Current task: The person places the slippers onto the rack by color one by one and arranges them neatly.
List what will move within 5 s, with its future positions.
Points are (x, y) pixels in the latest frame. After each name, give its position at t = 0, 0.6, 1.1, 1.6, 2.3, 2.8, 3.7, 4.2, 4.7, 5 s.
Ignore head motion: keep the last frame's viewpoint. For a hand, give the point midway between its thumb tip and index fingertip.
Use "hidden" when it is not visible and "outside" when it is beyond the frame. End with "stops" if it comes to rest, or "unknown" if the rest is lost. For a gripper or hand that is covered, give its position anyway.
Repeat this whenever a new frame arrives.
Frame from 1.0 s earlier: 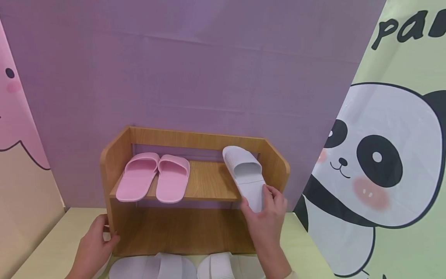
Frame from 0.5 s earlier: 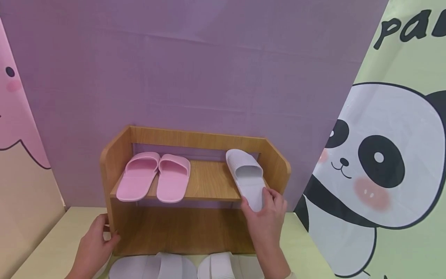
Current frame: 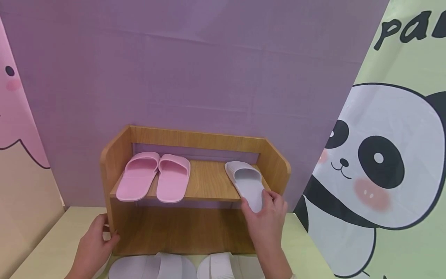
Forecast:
left hand: (129, 221) (129, 222) (129, 222) (129, 221) (128, 221) (129, 221) (127, 230) (150, 260) (153, 264) (151, 265)
right hand: (261, 193) (260, 194) (259, 192) (259, 192) (273, 212) (275, 219) stops

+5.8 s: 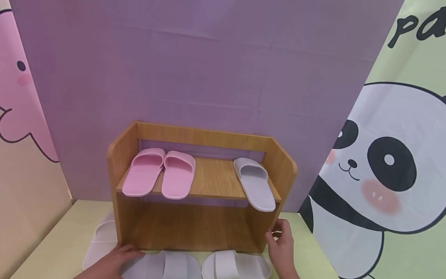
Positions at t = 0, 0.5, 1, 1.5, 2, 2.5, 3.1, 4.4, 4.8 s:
light grey-lavender slipper: (160, 267) (159, 267) (157, 261) (169, 248) (183, 244) (194, 230) (199, 194) (209, 170) (212, 173)
left hand: (154, 264) (153, 266) (153, 260) (161, 248) (174, 246) (180, 238) (193, 207) (211, 178) (213, 182)

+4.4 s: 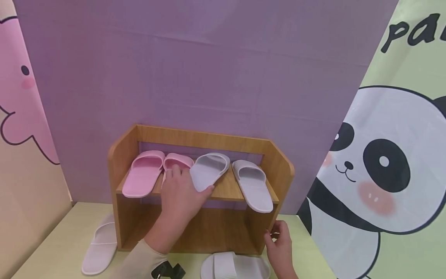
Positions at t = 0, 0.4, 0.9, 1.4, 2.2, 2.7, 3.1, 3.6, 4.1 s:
light grey-lavender slipper: (208, 171) (210, 175) (212, 178) (214, 180) (221, 184) stops
left hand: (210, 180) (211, 183) (213, 189) (217, 194) (227, 200) (230, 202) (230, 202) (227, 201) (212, 212)

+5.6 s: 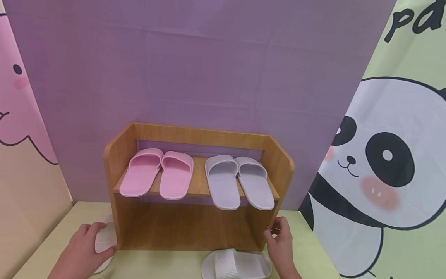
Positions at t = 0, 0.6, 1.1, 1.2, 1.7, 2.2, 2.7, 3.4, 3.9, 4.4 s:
white slipper with ribbed strap: (105, 241) (105, 240) (105, 240) (105, 240) (104, 239) (103, 237) (97, 221) (88, 206) (85, 201) (80, 199)
left hand: (125, 233) (124, 239) (123, 244) (124, 244) (120, 245) (119, 240) (111, 230) (105, 219) (101, 216) (96, 217)

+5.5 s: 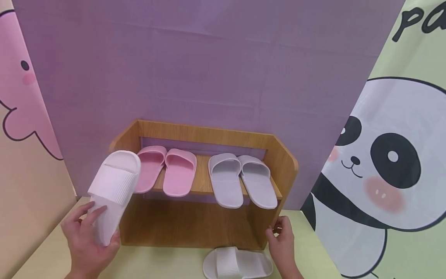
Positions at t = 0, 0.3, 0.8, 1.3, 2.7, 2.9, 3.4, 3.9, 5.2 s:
white slipper with ribbed strap: (113, 195) (127, 197) (151, 202) (174, 212) (185, 233) (186, 232) (184, 229) (183, 227) (177, 222)
left hand: (123, 218) (135, 218) (155, 223) (170, 232) (182, 244) (181, 244) (182, 240) (185, 237) (185, 231)

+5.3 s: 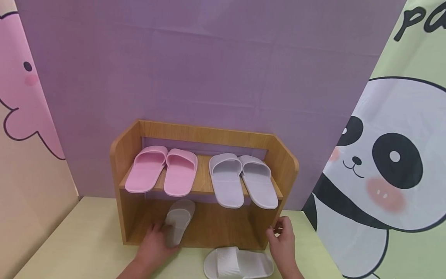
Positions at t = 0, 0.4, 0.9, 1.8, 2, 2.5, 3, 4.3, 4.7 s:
left hand: (186, 233) (188, 233) (189, 234) (162, 235) (143, 228) (136, 208) (138, 211) stops
right hand: (279, 221) (279, 221) (279, 220) (279, 220) (279, 220) (279, 221) (279, 220) (257, 258) (257, 262)

